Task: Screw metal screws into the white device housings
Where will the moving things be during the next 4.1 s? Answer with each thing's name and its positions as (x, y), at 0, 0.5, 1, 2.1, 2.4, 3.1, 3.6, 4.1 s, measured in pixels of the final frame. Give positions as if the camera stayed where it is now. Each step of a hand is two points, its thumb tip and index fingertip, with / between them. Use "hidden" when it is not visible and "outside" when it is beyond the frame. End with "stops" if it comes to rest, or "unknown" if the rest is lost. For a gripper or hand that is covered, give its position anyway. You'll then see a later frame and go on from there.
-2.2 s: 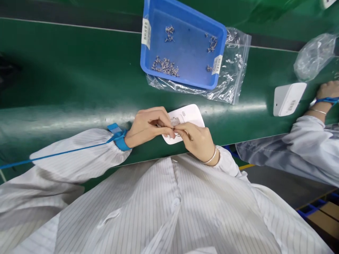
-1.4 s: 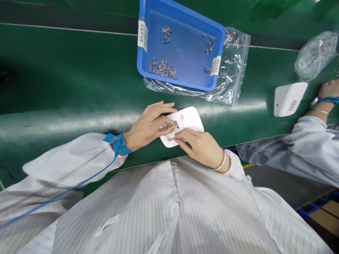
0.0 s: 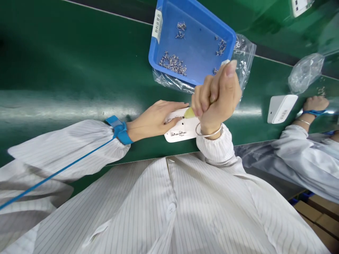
white device housing: (183, 125) (183, 124) (187, 125) outside hidden hidden hidden hidden
white device housing: (281, 109) (281, 109) (281, 109) (281, 109) (281, 109) (281, 109) (281, 109) (240, 122)
yellow screwdriver: (190, 112) (188, 109) hidden (224, 136) (221, 133) (222, 134) hidden hidden
left hand: (180, 119)/(189, 106) (178, 119)/(188, 107) (180, 120)/(189, 108) outside outside (216, 41)/(212, 47) (191, 79)/(186, 78) (190, 123)/(189, 123)
right hand: (235, 61)/(212, 90) (225, 58)/(211, 88) unknown

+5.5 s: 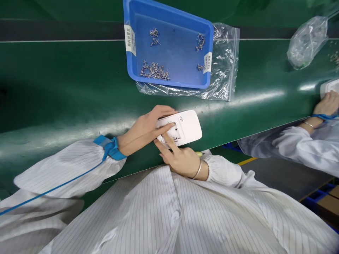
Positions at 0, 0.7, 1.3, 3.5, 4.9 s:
white device housing: (180, 128) (174, 130) (172, 131) outside outside
yellow screwdriver: hidden (175, 118) (173, 116) (203, 116) (199, 118)
left hand: (173, 125)/(174, 112) (173, 124)/(182, 111) (172, 123)/(182, 111) outside outside
right hand: (163, 155)/(154, 141) (204, 62)/(204, 111) (201, 55)/(198, 102) (174, 133)/(186, 136) (166, 129)/(173, 130)

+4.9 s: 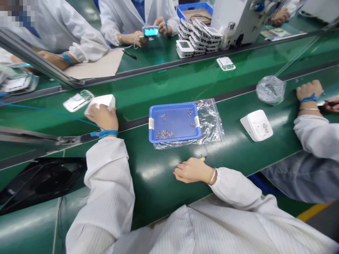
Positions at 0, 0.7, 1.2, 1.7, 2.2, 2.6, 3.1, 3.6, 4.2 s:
white device housing: (102, 104) (55, 121) (55, 121) (55, 121) (55, 121) (55, 121) (55, 121) hidden hidden
white device housing: (257, 125) (257, 125) (257, 125) (232, 150) (158, 176) (165, 171) (172, 165) (174, 162) (175, 161)
yellow screwdriver: (202, 159) (201, 159) (195, 165) (187, 173) (177, 183) (181, 191) hidden hidden hidden
left hand: (118, 108)/(105, 107) (189, 116)/(190, 117) (177, 128)/(179, 122) (180, 162)/(182, 162) (167, 160)/(169, 161) (173, 163)/(172, 163) (174, 160)/(175, 159) stops
right hand: (175, 174)/(182, 174) (172, 172)/(178, 171) (202, 149)/(204, 151) (226, 157)/(223, 149) (167, 182)/(164, 162) (173, 186)/(169, 170) (174, 184)/(168, 169) stops

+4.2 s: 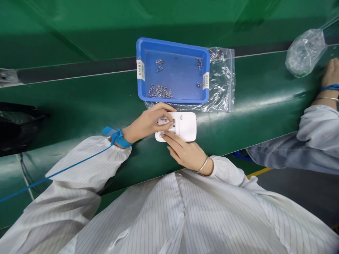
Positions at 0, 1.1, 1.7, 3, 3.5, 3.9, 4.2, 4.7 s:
white device housing: (176, 126) (171, 134) (157, 138) (155, 137) (154, 141) (156, 151) (180, 137) outside
yellow screwdriver: hidden (202, 125) (176, 117) (176, 116) (177, 127) (178, 135) hidden hidden
left hand: (172, 123)/(171, 122) (177, 121)/(183, 112) (173, 121)/(183, 110) (174, 121)/(186, 113) (173, 122)/(183, 117) (173, 121)/(180, 107) (189, 144)/(195, 118) (48, 12)/outside
right hand: (171, 149)/(162, 136) (251, 91)/(194, 112) (189, 73)/(173, 99) (190, 65)/(191, 93) unknown

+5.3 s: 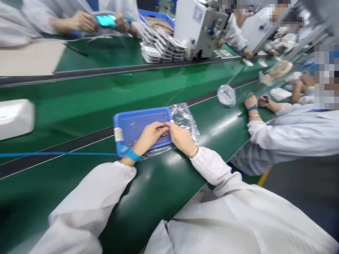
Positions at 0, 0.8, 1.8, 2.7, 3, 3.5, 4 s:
right hand: (170, 130)/(165, 124) (169, 133)/(162, 130) (170, 132)/(162, 131) (161, 131)/(161, 129) (161, 131)/(156, 125) (160, 131)/(162, 135) (165, 131)/(164, 131)

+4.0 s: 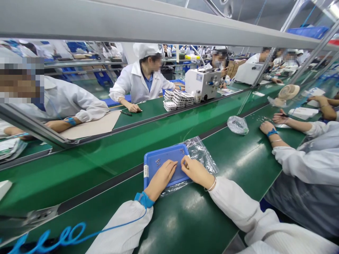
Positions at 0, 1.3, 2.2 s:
left hand: (176, 167)/(180, 164) (179, 167)/(178, 158) (180, 169)/(181, 171)

